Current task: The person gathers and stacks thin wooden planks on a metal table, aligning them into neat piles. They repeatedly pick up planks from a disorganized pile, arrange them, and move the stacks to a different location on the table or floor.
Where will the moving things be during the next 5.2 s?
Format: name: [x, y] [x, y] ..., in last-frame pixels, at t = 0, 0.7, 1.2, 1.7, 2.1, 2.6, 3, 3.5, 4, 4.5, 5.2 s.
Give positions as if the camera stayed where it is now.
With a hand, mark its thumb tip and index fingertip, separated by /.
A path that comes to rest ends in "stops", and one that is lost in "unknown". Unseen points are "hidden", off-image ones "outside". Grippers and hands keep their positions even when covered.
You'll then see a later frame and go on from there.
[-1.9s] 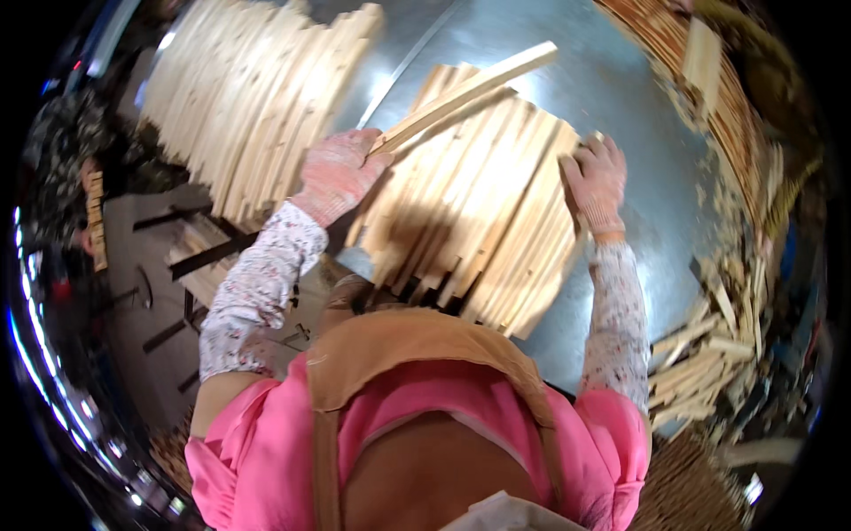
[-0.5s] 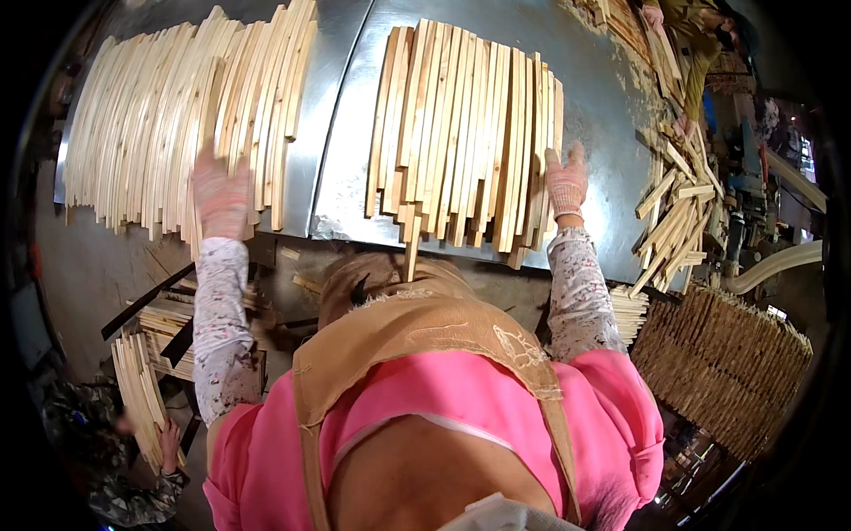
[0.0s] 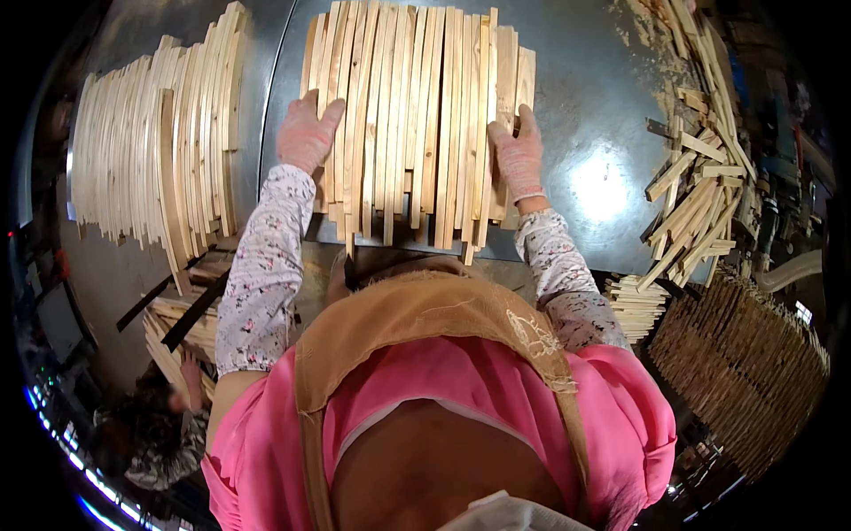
smaller batch of wooden planks: [412, 119] [412, 135] [465, 117] [645, 158] [601, 160] [591, 176] stops
small bunch of wooden planks: hidden hidden hidden hidden hidden [622, 181] [626, 182] [631, 186] [635, 165] [619, 174] [568, 159]
left hand: [343, 101]/[309, 91] [358, 107]/[316, 85] [406, 74]/[371, 44] [603, 82]/[604, 59] [553, 128]/[534, 113] [522, 147]/[508, 138] [592, 127]/[568, 104] [634, 98]/[620, 90] [591, 69]/[581, 52] [585, 97]/[573, 80] [621, 175]/[592, 122]
right hand: [493, 120]/[518, 110] [467, 114]/[492, 108] [538, 91]/[546, 77] [661, 177]/[684, 154] [629, 177]/[626, 162] [632, 125]/[637, 110] [650, 142]/[649, 124] [647, 194]/[631, 185] [648, 182]/[633, 179] [628, 196]/[619, 195] [615, 143]/[615, 118]

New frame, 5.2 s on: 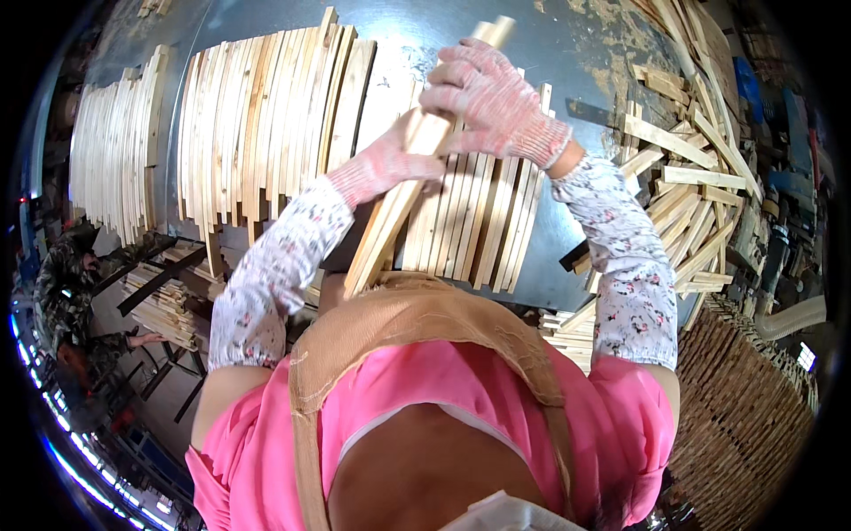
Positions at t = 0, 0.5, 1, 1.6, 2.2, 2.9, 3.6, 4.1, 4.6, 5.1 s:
wide batch of wooden planks: [266, 126] [266, 126] [266, 126] [266, 126] [266, 126] [266, 126] [270, 137] [250, 135] [256, 133] [248, 137]
small bunch of wooden planks: [419, 159] [279, 186] [236, 138] [227, 132] [146, 319] hidden hidden hidden hidden hidden
left hand: [443, 170]/[432, 108] [276, 176]/[296, 165] [229, 167]/[205, 152] [205, 207]/[186, 166] [144, 315]/[141, 327] [150, 293]/[141, 296] [198, 168]/[195, 155] [192, 137]/[185, 119] [207, 63]/[212, 61] [185, 94]/[187, 84]
right hand: [445, 127]/[436, 93] [465, 66]/[479, 44] [305, 167]/[301, 149] [195, 196]/[185, 171] [170, 201]/[170, 187] [176, 220]/[177, 201] [355, 106]/[385, 98] [287, 80]/[299, 60] [252, 64]/[269, 52] [208, 85]/[234, 67]

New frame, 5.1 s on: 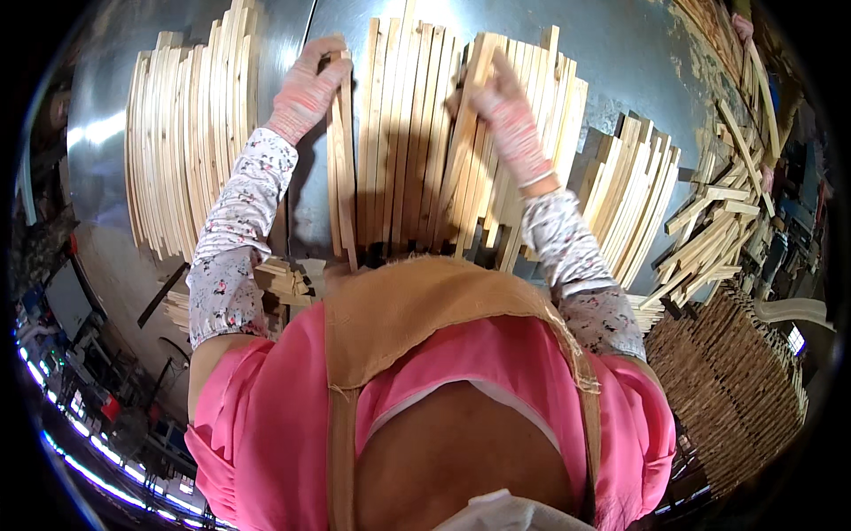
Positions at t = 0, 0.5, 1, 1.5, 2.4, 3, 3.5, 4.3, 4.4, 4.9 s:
small bunch of wooden planks: [465, 133] [467, 111] [545, 164] [627, 149] [613, 170] [546, 120] [550, 141] [644, 221] stops
single thin wooden plank: hidden hidden [486, 146] [576, 73] hidden hidden hidden hidden hidden hidden
left hand: [348, 64]/[344, 48] outside [507, 61]/[501, 42] outside [461, 65]/[445, 46] [505, 195]/[504, 153] [519, 251]/[512, 177] [360, 149]/[309, 123] [353, 140]/[306, 123] [390, 141]/[347, 126]
right hand: [459, 84]/[470, 62] [444, 123]/[456, 90] [534, 192]/[518, 183] [613, 187]/[608, 132] [609, 182]/[592, 162] [556, 125]/[535, 104] [546, 177]/[560, 151] [632, 225]/[665, 231] [606, 206]/[629, 197] [549, 158]/[570, 151]

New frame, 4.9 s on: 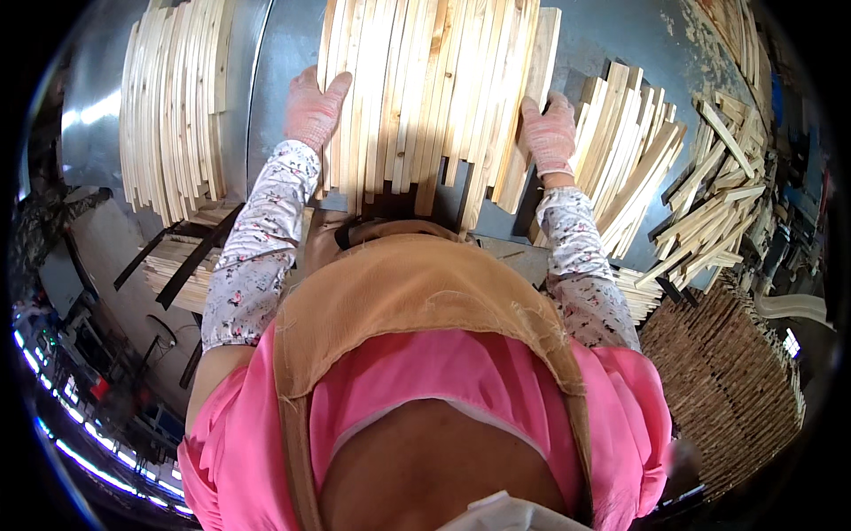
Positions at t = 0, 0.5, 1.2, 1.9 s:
wide batch of wooden planks: [432, 96] [441, 94] outside [385, 65]
left hand: [350, 78]/[313, 70] [366, 63]/[330, 52] [226, 24]/outside [269, 82]/[279, 64]
right hand: [524, 98]/[549, 96] [520, 72]/[545, 65] [658, 3]/outside [478, 88]/[485, 83]

